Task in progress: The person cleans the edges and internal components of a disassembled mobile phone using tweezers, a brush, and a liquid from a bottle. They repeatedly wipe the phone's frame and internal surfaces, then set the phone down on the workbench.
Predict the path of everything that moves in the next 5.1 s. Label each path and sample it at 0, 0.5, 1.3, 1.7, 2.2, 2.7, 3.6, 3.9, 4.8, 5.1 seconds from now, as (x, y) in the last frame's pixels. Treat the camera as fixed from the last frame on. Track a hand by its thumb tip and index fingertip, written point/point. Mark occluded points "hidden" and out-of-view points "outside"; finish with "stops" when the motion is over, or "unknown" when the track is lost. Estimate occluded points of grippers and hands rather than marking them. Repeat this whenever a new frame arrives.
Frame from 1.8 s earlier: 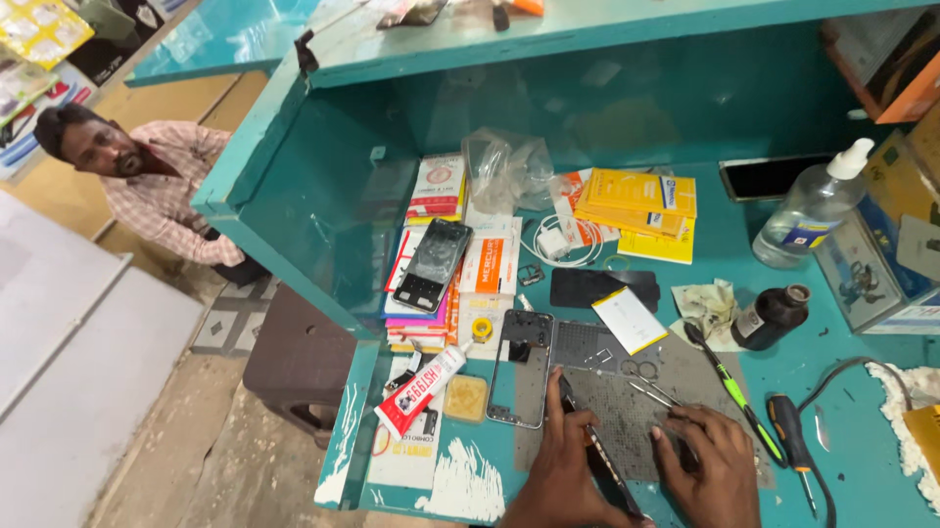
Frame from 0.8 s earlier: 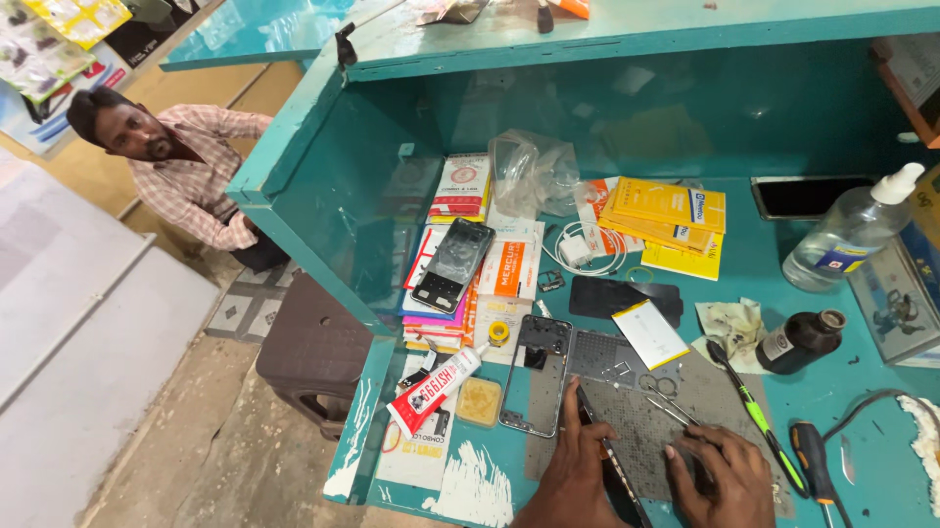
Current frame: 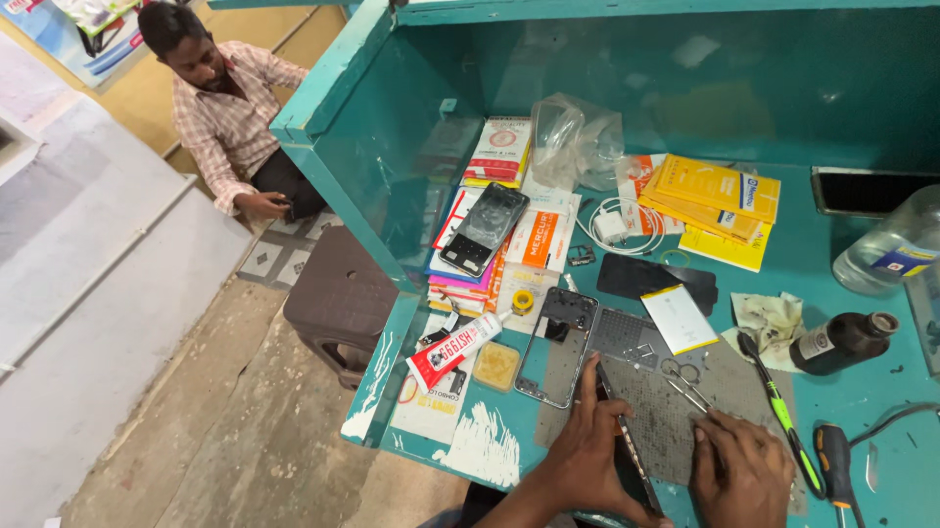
disassembled phone frame with silver and black plate: (627, 440) (642, 433) (645, 435) (647, 431) (643, 435) (645, 429) (639, 437) (625, 437) (587, 436) (583, 438)
metal tweezers: (699, 405) (699, 405) (699, 405) (699, 405) (699, 405) (699, 405) (743, 415) (771, 426) (701, 478) (697, 480)
left hand: (656, 527)/(615, 409) (670, 525)/(630, 404) (671, 523)/(632, 405) (669, 516)/(635, 406) (666, 521)/(631, 407) (668, 500)/(638, 406) outside/(631, 404) outside/(614, 402) outside/(583, 408) outside/(580, 409)
right hand: (697, 434)/(700, 418) (768, 432)/(781, 414) (735, 424)/(749, 423) (729, 421)/(740, 423) (719, 433)/(730, 427) (706, 424)/(709, 411) (740, 440)/(741, 404) (762, 439)/(765, 416) outside/(628, 479) outside/(624, 480)

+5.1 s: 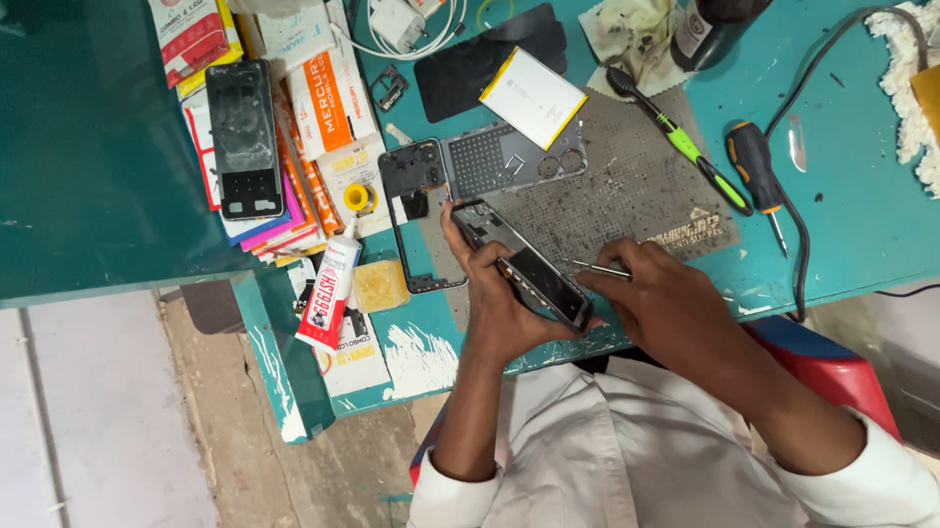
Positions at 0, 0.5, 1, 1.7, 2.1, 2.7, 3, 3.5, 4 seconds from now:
metal tweezers: (620, 274) (608, 268) (632, 261) (635, 274) (632, 272) (573, 222) (582, 233) (570, 206) (581, 209)
left hand: (598, 322)/(504, 244) (599, 323)/(506, 241) (600, 325)/(508, 240) (603, 325)/(509, 246) (604, 329)/(513, 251) (608, 331)/(522, 248) (609, 335)/(534, 239) (609, 336)/(533, 235) (612, 326)/(540, 234)
right hand: (615, 311)/(580, 273) (607, 310)/(578, 270) (604, 303)/(577, 264) (612, 305)/(579, 267) (608, 309)/(575, 267) (552, 254)/(532, 223) (558, 259)/(536, 228) (539, 235)/(518, 207) (551, 238)/(524, 213)

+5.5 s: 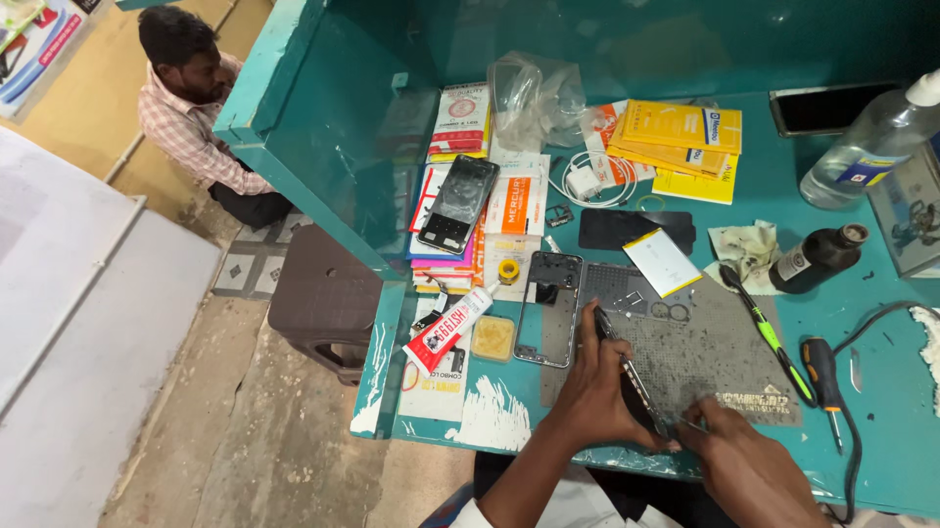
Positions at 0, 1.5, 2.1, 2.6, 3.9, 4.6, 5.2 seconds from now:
disassembled phone frame with silver and black plate: (632, 375) (625, 386) (608, 398) (560, 399) (606, 396) (573, 387) (576, 399)
metal tweezers: (720, 436) (703, 397) (663, 336) (670, 347) (685, 342) (763, 448) (728, 379)
left hand: (669, 452)/(621, 344) (664, 470)/(614, 355) (642, 477)/(612, 368) (603, 480)/(554, 375) (653, 481)/(620, 377) (623, 468)/(564, 364) (635, 498)/(547, 375)
right hand: (709, 454)/(674, 422) (675, 427)/(641, 387) (611, 373)/(597, 342) (569, 374)/(565, 347) (618, 384)/(603, 357) (658, 500)/(639, 459) (703, 354)/(706, 336)

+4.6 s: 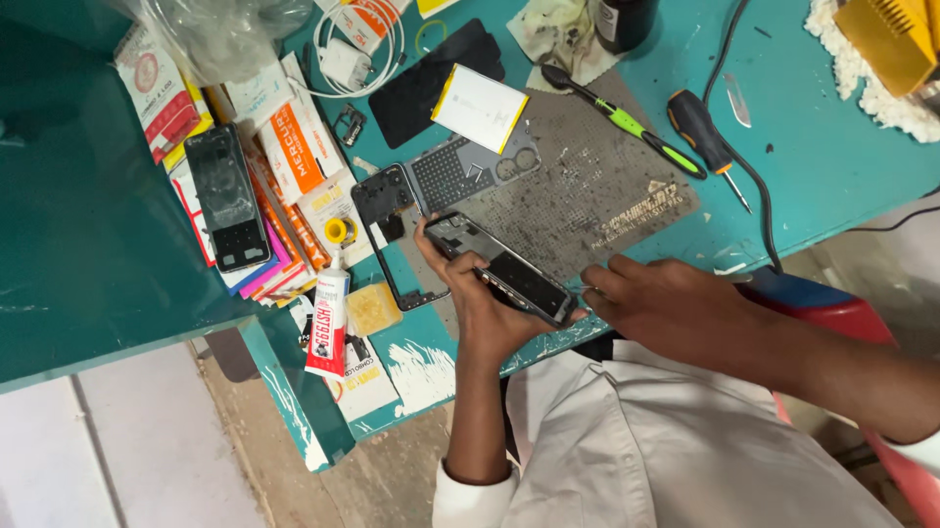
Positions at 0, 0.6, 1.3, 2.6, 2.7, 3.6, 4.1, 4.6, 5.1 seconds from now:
disassembled phone frame with silver and black plate: (499, 270) (479, 310) (510, 328) (438, 317) (412, 320) (505, 337) (407, 312) (455, 291) (497, 277)
metal tweezers: (639, 293) (571, 241) (571, 241) (571, 241) (571, 241) (571, 241) (571, 241) (571, 241) hidden
green and black toothbrush: (624, 120) (620, 111) (547, 211) (678, 287) (713, 263) (526, 238) (708, 156) (612, 137) (612, 137)
left hand: (583, 309)/(477, 256) (580, 361)/(437, 311) (612, 376)/(459, 331) (513, 334)/(390, 346) (519, 324)/(386, 348) (532, 346)/(448, 368) (433, 315)/(382, 344) (538, 304)/(420, 322) (488, 354)/(479, 205)
right hand: (627, 316)/(594, 290) (605, 149)/(598, 129) (584, 205)/(532, 167) (696, 312)/(632, 257) (736, 293)/(686, 244) (545, 264)/(474, 221) (707, 180)/(682, 146) (602, 236)/(565, 206) (595, 251)/(567, 232)

